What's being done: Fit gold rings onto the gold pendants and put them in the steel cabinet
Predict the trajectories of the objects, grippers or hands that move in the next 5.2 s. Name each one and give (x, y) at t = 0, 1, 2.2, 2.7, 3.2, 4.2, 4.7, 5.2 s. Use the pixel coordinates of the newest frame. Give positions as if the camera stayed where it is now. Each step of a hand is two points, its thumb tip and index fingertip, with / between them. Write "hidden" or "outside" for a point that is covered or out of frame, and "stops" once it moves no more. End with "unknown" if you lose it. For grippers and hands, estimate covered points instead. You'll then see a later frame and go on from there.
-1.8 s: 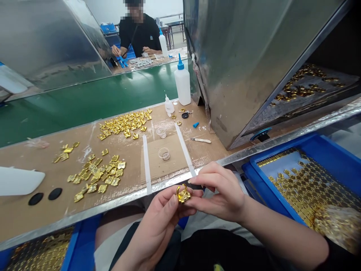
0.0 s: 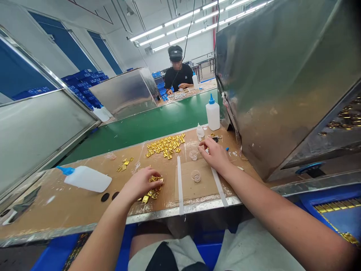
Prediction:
gold square pendant: (156, 179) (183, 152) hidden (181, 149) (181, 150) (187, 151) (190, 154) (190, 155)
left hand: (162, 181)/(160, 180) (183, 149)/(186, 149) (195, 160)/(196, 149) (182, 149)/(182, 144) (185, 152)/(183, 146) (190, 154)/(188, 149) (193, 156)/(191, 152) (193, 157)/(191, 152)
right hand: (200, 148)/(200, 148) (195, 152)/(202, 157) (199, 152)/(204, 158) stops

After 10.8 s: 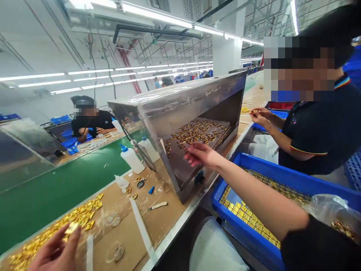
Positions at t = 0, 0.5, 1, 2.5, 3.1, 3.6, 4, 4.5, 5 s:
gold ring: hidden (147, 248) (106, 265) (104, 270) (112, 257) (111, 260) (105, 265) outside outside
right hand: (184, 151)/(183, 159) (149, 236)/(148, 253) (123, 250)/(99, 268) (128, 256)/outside (123, 267)/(112, 260) outside/(110, 263) outside outside outside

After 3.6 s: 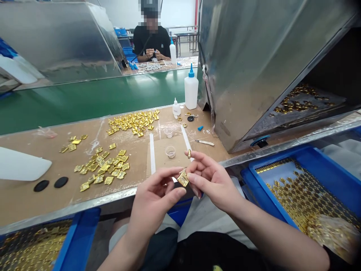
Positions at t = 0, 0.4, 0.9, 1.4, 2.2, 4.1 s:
gold square pendant: (183, 179) (181, 180) (173, 177) (172, 189) (182, 206) (178, 204)
gold ring: (190, 154) (186, 154) (178, 174) (173, 181) (183, 197) (176, 196)
left hand: (185, 188)/(182, 172) (185, 186)/(181, 175) (177, 182)/(170, 171) (173, 188)/(171, 183) (180, 203)/(185, 192) (168, 216)/(178, 202)
right hand: (188, 177)/(186, 155) (188, 181)/(183, 159) (184, 215)/(177, 173) (182, 209)/(173, 182) (182, 216)/(182, 205) (179, 216)/(176, 197)

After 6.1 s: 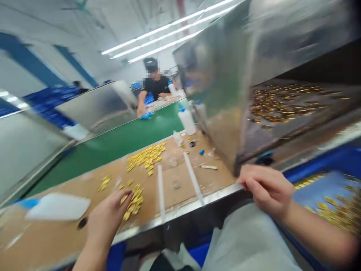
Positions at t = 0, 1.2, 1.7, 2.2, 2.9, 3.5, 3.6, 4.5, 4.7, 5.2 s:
gold square pendant: hidden (153, 163) (164, 158) (173, 155) (155, 162) (162, 173) (164, 172) (168, 166) (171, 163) (165, 166)
left hand: (130, 197)/(131, 197) (157, 163)/(154, 164) (171, 165)/(163, 154) (171, 168)/(171, 155) (155, 162)/(154, 161) (165, 174)/(165, 173) (165, 173)/(167, 171) (173, 166)/(172, 162) (172, 166)/(172, 162) (158, 166)/(159, 163)
right hand: (242, 179)/(239, 187) (170, 160)/(179, 163) (175, 161)/(179, 164) (176, 161)/(181, 163) (175, 157)/(181, 160) (175, 160)/(180, 163) (175, 160)/(180, 163) stops

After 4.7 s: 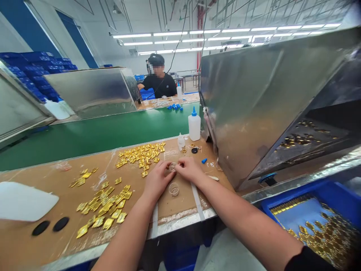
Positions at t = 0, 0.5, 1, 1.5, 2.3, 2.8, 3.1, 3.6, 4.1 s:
gold square pendant: (171, 167) (164, 169) (157, 172) (163, 176) (165, 175) stops
thin glue applicator stick: hidden hidden hidden (174, 166) (174, 166) (170, 172) (169, 173) (170, 173) (172, 168)
left hand: (172, 172)/(172, 167) (157, 168)/(157, 165) (162, 173)/(159, 167) (166, 178)/(165, 170) (170, 178)/(165, 175) stops

